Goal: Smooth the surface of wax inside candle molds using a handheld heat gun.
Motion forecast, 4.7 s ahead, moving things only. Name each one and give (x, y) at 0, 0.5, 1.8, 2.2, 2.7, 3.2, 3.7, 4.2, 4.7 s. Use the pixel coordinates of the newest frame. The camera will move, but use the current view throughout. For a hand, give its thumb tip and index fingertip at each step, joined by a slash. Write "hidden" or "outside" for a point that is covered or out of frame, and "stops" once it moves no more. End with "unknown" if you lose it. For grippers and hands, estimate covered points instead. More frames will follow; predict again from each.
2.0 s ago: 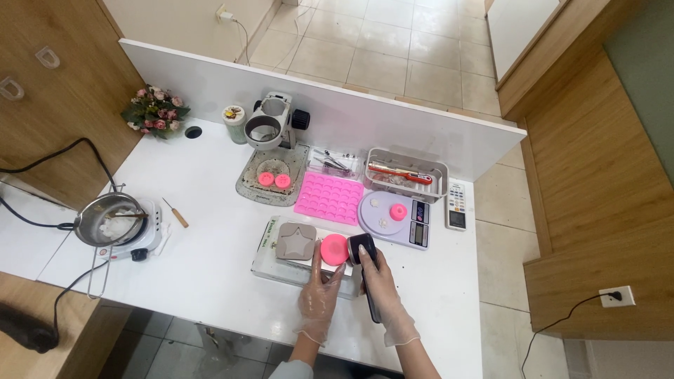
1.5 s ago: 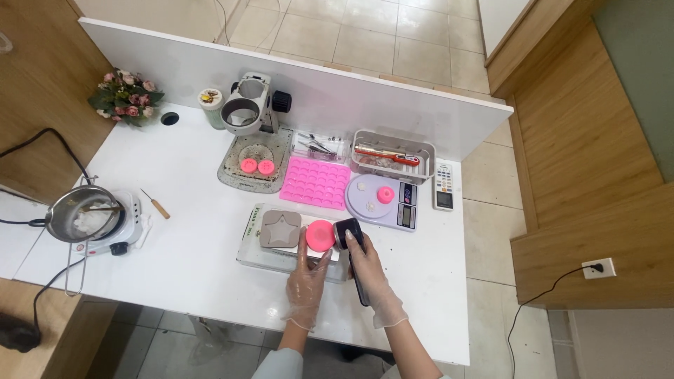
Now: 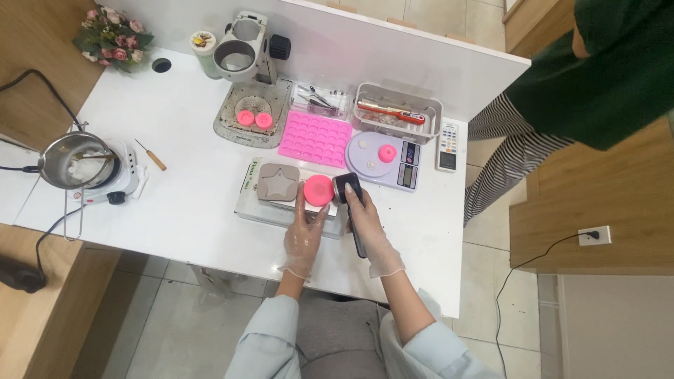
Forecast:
black handheld heat gun: (350, 202) (349, 201) (364, 211) (365, 213) (365, 214) (364, 211) (339, 186) stops
left hand: (328, 211)/(298, 185) (326, 236)/(301, 209) (328, 208)/(313, 169) (333, 192)/(304, 171) (333, 192)/(298, 173) (328, 214)/(300, 186) (326, 221)/(308, 187) (332, 207)/(309, 173) (330, 206)/(303, 174)
right hand: (348, 189)/(343, 195) (348, 187)/(343, 194) (366, 194)/(354, 203) (367, 195)/(354, 203) (368, 196)/(356, 205) (367, 194)/(356, 198) (335, 172)/(331, 175) stops

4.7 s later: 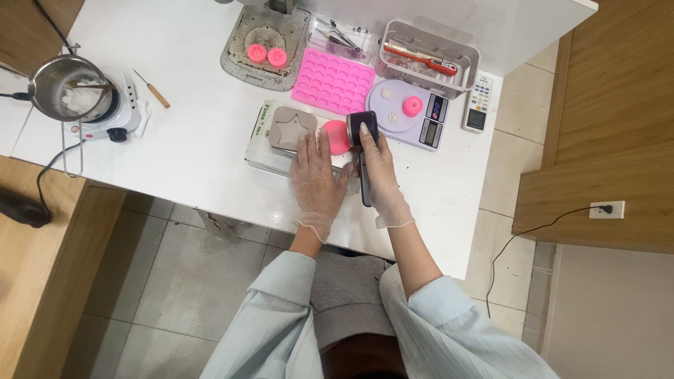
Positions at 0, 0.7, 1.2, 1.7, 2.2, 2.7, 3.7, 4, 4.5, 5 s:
black handheld heat gun: (363, 144) (364, 144) (365, 145) (372, 147) (373, 148) (365, 147) (315, 142) (313, 143) stops
left hand: (350, 166)/(323, 129) (348, 167)/(322, 128) (312, 143)/(318, 125) (324, 152)/(325, 147) (354, 180)/(343, 152) (353, 169)/(343, 143) (332, 155)/(314, 137) (331, 154)/(314, 138) (330, 158)/(322, 145) (332, 159)/(325, 146)
right hand: (365, 128)/(355, 133) (366, 127)/(356, 132) (367, 128)/(357, 133) (373, 132)/(363, 138) (366, 139)/(369, 135) (351, 154)/(367, 130) (322, 147)/(347, 101) (321, 150)/(351, 104) (322, 147)/(347, 116) (323, 149)/(345, 115)

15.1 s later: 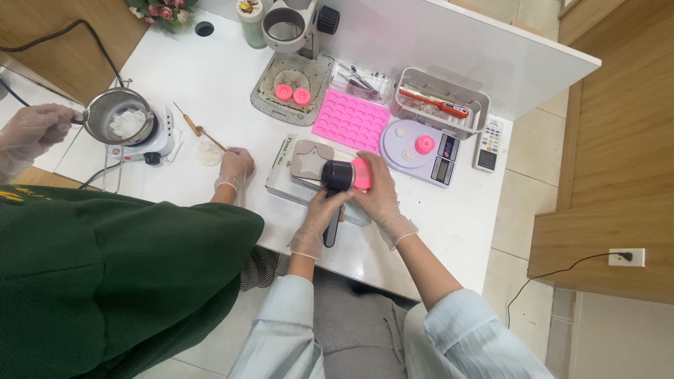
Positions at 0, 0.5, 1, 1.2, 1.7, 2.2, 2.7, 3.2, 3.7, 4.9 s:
right hand: (348, 192)/(361, 154) (348, 190)/(361, 154) (349, 191)/(362, 154) (349, 191)/(362, 154) (348, 188)/(361, 154) (348, 187)/(369, 146) (351, 187)/(379, 149) (354, 193)/(381, 156) (389, 242)/(407, 220) (384, 249)/(392, 230)

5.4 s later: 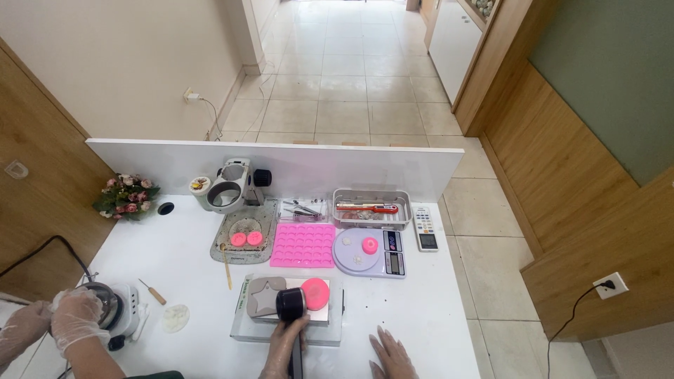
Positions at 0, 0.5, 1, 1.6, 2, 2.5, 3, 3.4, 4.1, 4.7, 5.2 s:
right hand: (371, 363)/(373, 337) (371, 363)/(373, 338) (372, 365)/(373, 340) (372, 366)/(374, 340) (373, 351)/(379, 326) (310, 321)/(328, 262) (315, 328)/(317, 263) (310, 323)/(314, 265) (310, 318)/(313, 274) stops

